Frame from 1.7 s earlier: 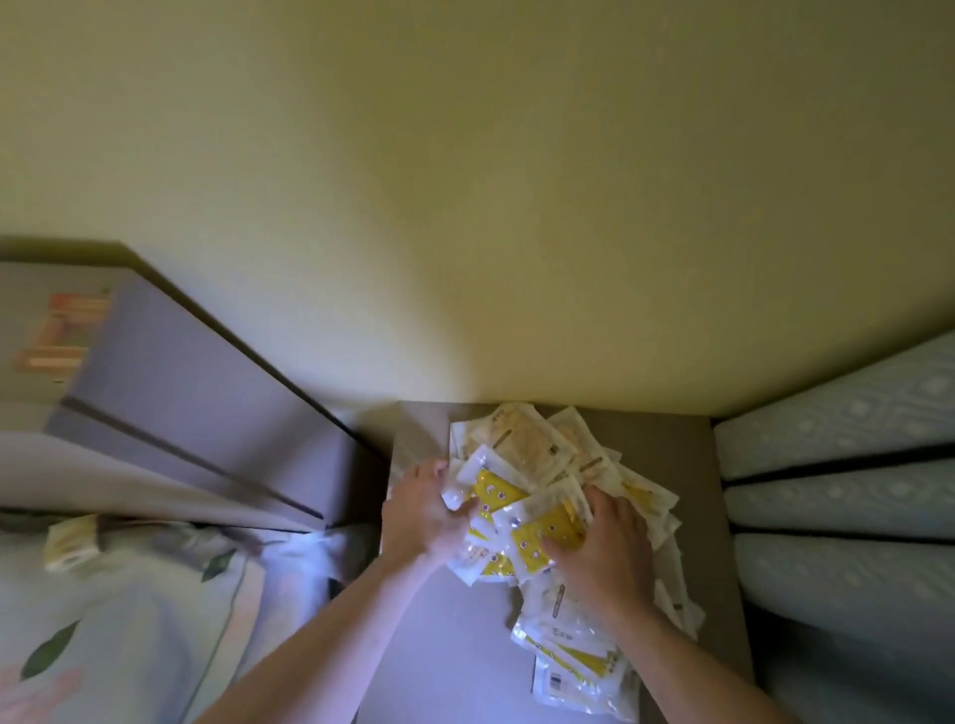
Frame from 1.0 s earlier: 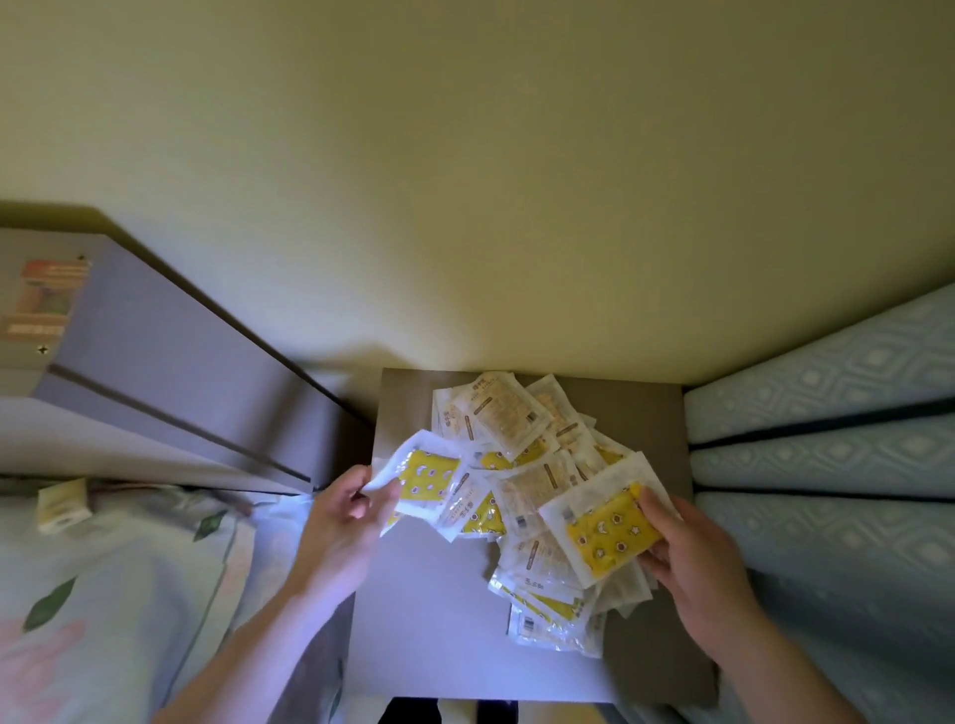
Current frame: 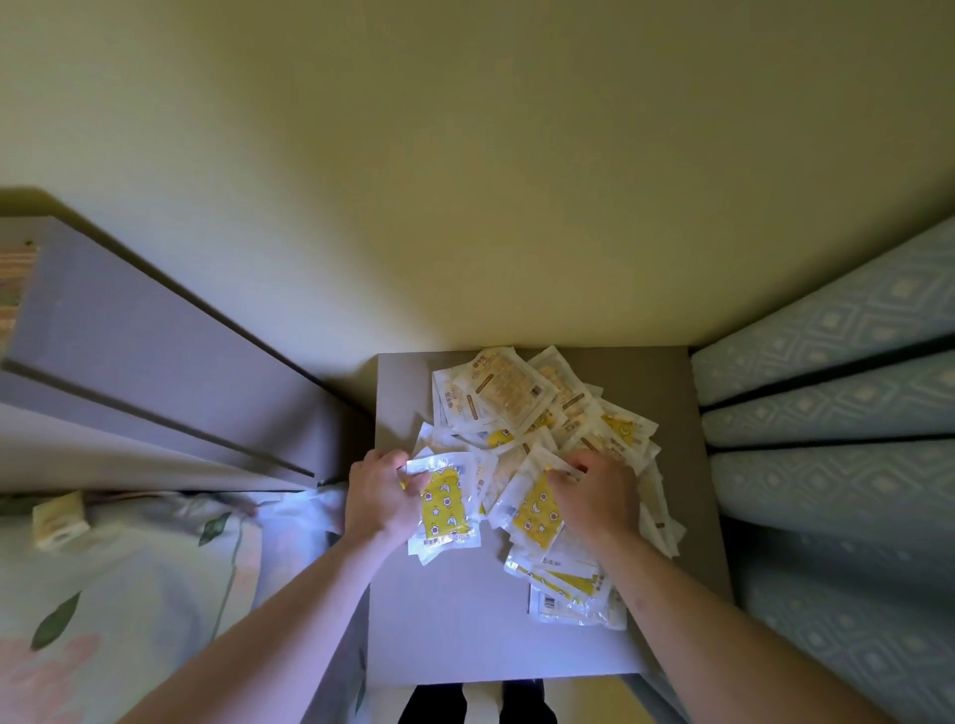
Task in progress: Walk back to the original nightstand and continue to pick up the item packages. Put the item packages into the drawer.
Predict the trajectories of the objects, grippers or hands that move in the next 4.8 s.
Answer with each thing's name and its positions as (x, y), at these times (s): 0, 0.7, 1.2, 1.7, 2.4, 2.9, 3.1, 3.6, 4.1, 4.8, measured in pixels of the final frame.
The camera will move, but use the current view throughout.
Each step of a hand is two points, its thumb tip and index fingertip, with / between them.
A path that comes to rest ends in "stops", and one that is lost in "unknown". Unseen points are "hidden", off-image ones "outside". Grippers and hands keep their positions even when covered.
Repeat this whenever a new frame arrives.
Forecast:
bunch of yellow and white packets: (445, 505) (450, 508) (464, 512) (420, 607) hidden hidden hidden hidden hidden hidden
bunch of yellow and white packets: (537, 505) (538, 494) (595, 527) (670, 688) hidden hidden hidden hidden hidden hidden
left hand: (422, 473)/(410, 472) (427, 483)/(409, 494) (440, 478)/(421, 475) (393, 579)/(360, 624) unknown
right hand: (556, 471)/(556, 479) (562, 465)/(563, 479) (637, 518)/(638, 549) (720, 662)/outside unknown

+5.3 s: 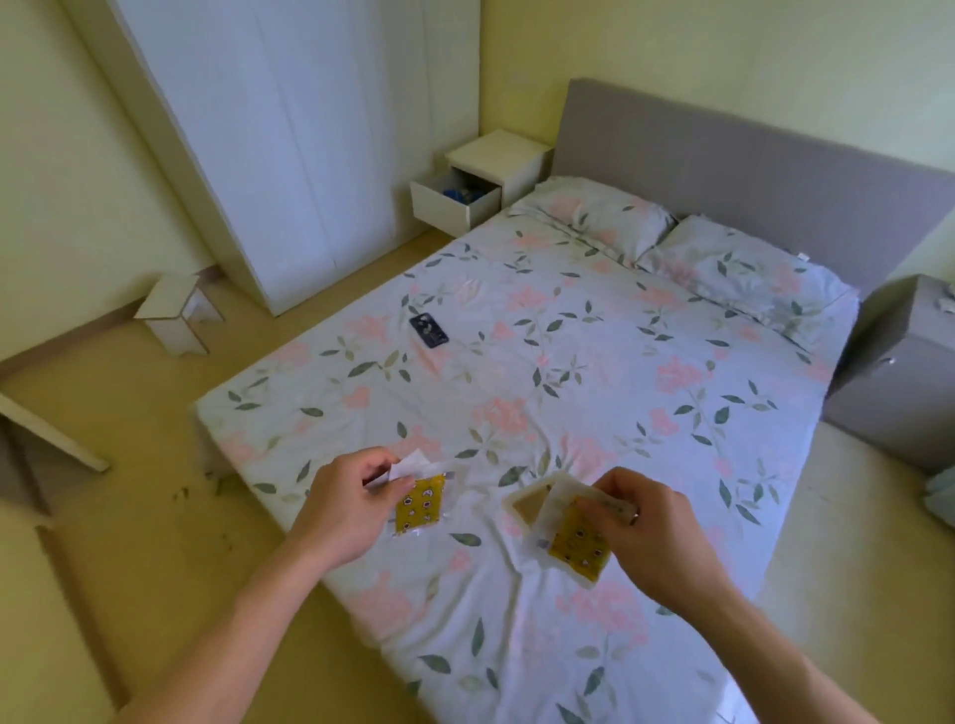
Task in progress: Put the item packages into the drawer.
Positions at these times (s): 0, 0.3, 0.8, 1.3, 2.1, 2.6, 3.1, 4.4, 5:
bunch of yellow and white packets: (419, 499) (216, 473) (118, 359) outside (14, 165) (108, 97) (209, 87) (406, 110) (426, 155)
bunch of yellow and white packets: (567, 530) (359, 491) (269, 386) (90, 259) (79, 182) (144, 111) (233, 91) (437, 116) (457, 176)
left hand: (412, 476)/(403, 494) (220, 448)/(207, 460) (112, 336)/(116, 340) outside (17, 150)/(13, 155) (109, 83)/(107, 88) (215, 78)/(207, 79) (414, 104)/(405, 107) (431, 150)/(425, 153)
right hand: (587, 498)/(595, 517) (384, 456)/(385, 474) (295, 358)/(287, 372) (109, 240)/(105, 246) (98, 166)/(89, 172) (159, 99)/(153, 103) (245, 85)/(237, 85) (447, 113)/(443, 112) (468, 174)/(465, 175)

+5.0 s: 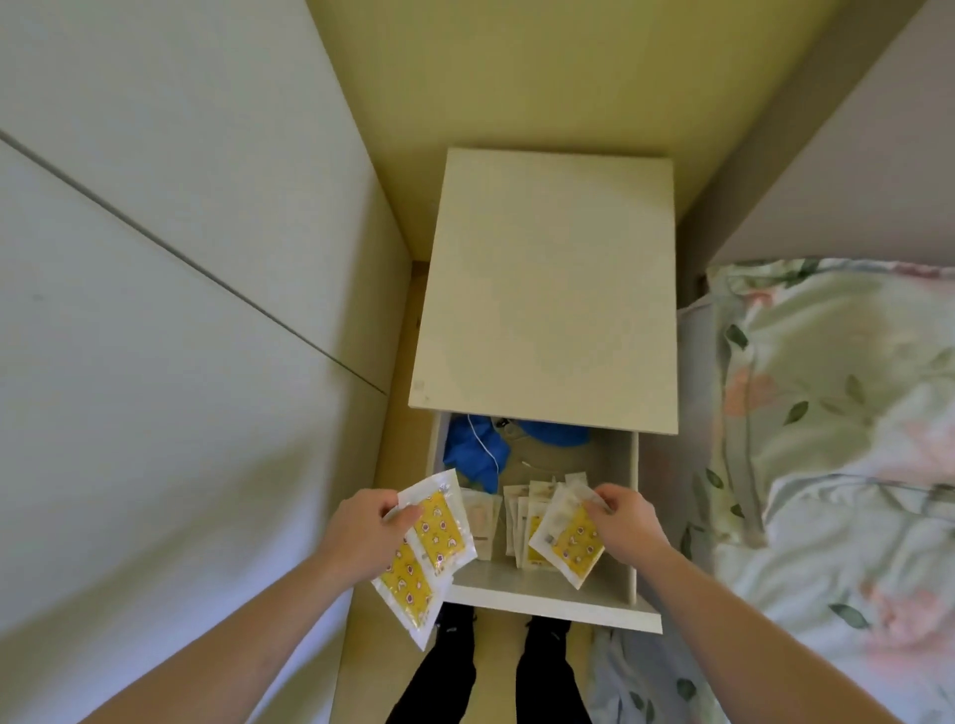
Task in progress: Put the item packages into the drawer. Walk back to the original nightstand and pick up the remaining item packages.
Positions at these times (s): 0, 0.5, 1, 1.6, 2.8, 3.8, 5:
bunch of yellow and white packets: (425, 552) (460, 549) (472, 545) (478, 539) (485, 522) hidden hidden
left hand: (415, 501)/(405, 529) (464, 508)/(460, 523) (466, 505)/(465, 505) (462, 510)/(462, 512) (459, 534)/(485, 527) outside unknown
right hand: (594, 498)/(582, 504) (572, 516)/(556, 510) (568, 522)/(556, 513) (582, 560)/(574, 508) (585, 557)/(576, 500) outside unknown

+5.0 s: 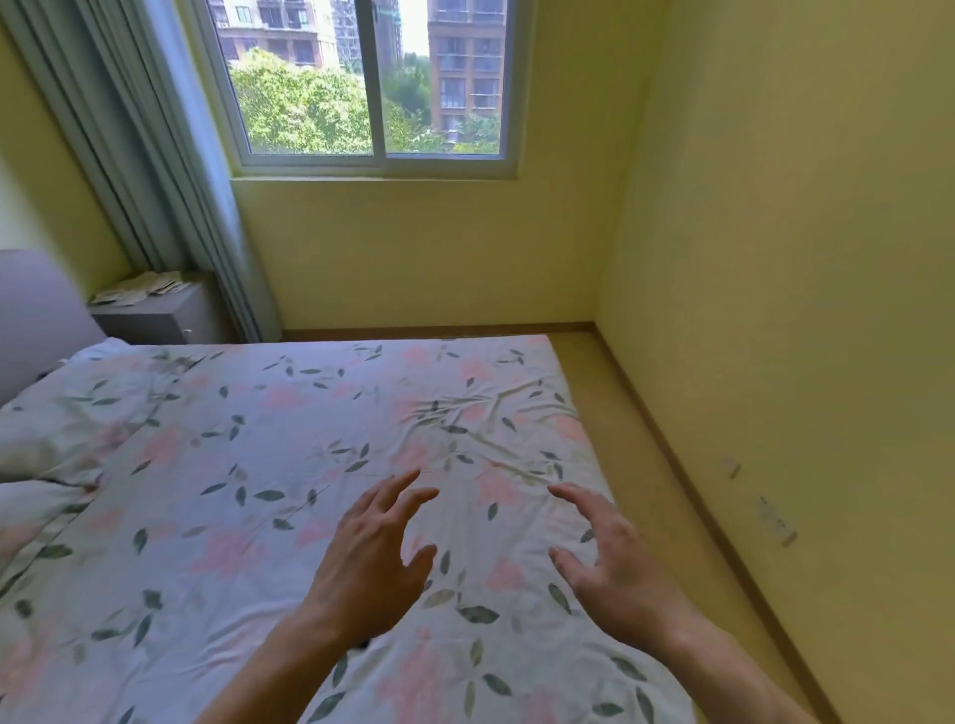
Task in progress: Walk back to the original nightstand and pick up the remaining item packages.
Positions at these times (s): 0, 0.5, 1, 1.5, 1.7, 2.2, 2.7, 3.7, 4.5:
left hand: (440, 544)/(439, 483) (657, 412)/(647, 366) (748, 356)/(727, 322) (636, 291)/(616, 268) (639, 249)/(624, 229) (612, 207)/(600, 194) (555, 202)/(542, 194) (477, 168)/(465, 161) (361, 161)/(348, 155)
right hand: (552, 546)/(547, 483) (751, 407)/(741, 364) (826, 338)/(809, 305) (703, 262)/(687, 236) (684, 236)/(673, 212) (647, 199)/(639, 184) (589, 180)/(578, 169) (482, 158)/(470, 149) (370, 162)/(358, 154)

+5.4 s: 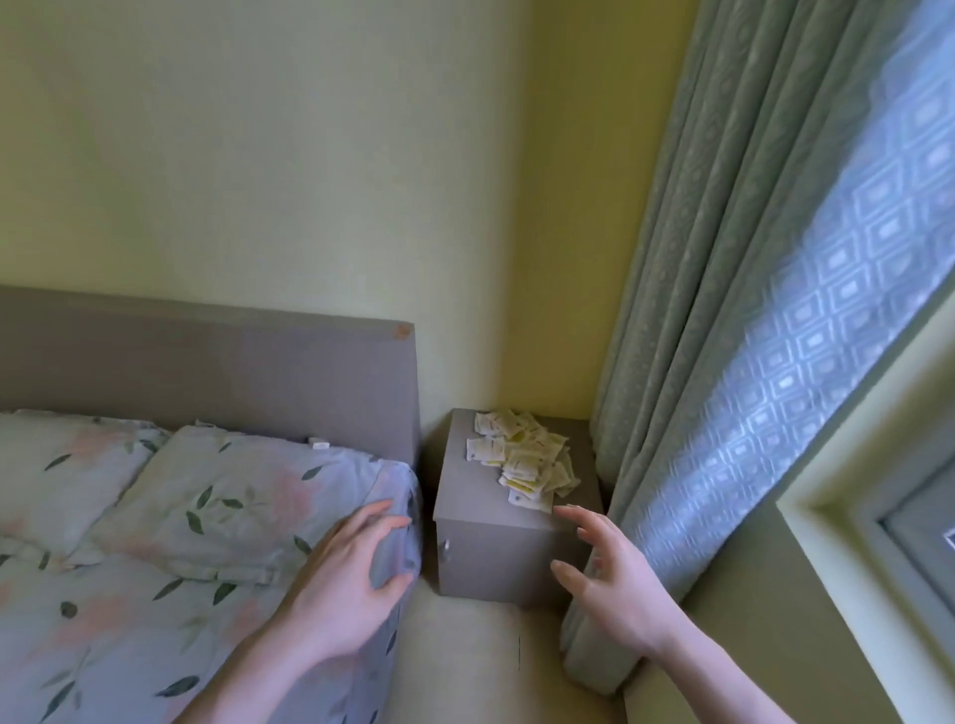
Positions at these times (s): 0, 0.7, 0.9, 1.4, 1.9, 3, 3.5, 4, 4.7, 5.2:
bunch of white printed packets: (486, 449) (486, 449) (486, 449) (486, 449) (487, 454) (493, 460) (495, 440) (521, 465) (514, 432) (465, 398)
bunch of white printed packets: (524, 464) (524, 464) (524, 464) (524, 464) (530, 466) (521, 468) (567, 464) (579, 479) (576, 456) (535, 409)
left hand: (411, 566)/(409, 515) (476, 414)/(474, 401) (477, 408)/(477, 399) (491, 442)/(486, 427) (481, 457)/(475, 452) (493, 460)/(485, 454) (494, 443)/(495, 438) (521, 464)/(515, 465) (515, 436)/(505, 434) (465, 405)/(459, 400)
right hand: (555, 564)/(552, 508) (547, 429)/(548, 416) (537, 427)/(543, 419) (521, 453)/(535, 442) (537, 461)/(542, 457) (520, 466)/(528, 459) (562, 462)/(563, 461) (574, 473)/(577, 474) (576, 453)/(576, 448) (537, 406)/(537, 400)

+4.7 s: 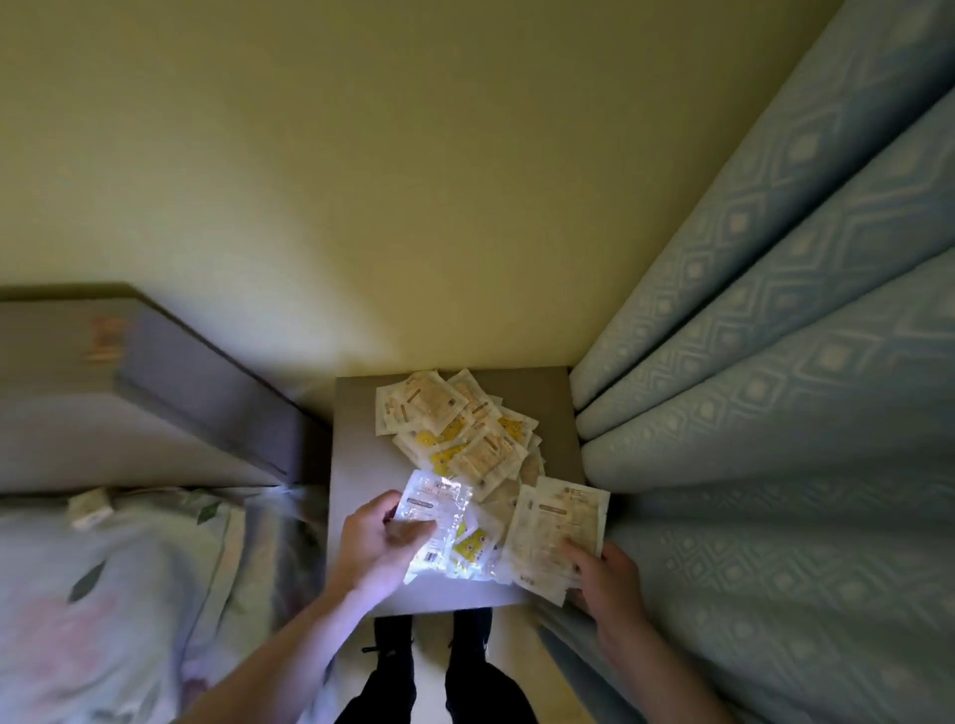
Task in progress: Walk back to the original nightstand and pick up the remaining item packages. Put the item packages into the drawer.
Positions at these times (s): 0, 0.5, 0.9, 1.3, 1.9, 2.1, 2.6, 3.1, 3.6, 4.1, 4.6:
bunch of white printed packets: (434, 521) outside outside hidden hidden hidden hidden hidden hidden hidden hidden
bunch of white printed packets: (558, 534) (467, 594) outside outside hidden hidden hidden hidden hidden hidden hidden
left hand: (436, 536)/(415, 529) outside outside unknown
right hand: (560, 550)/(559, 531) (469, 628)/(470, 595) outside outside unknown

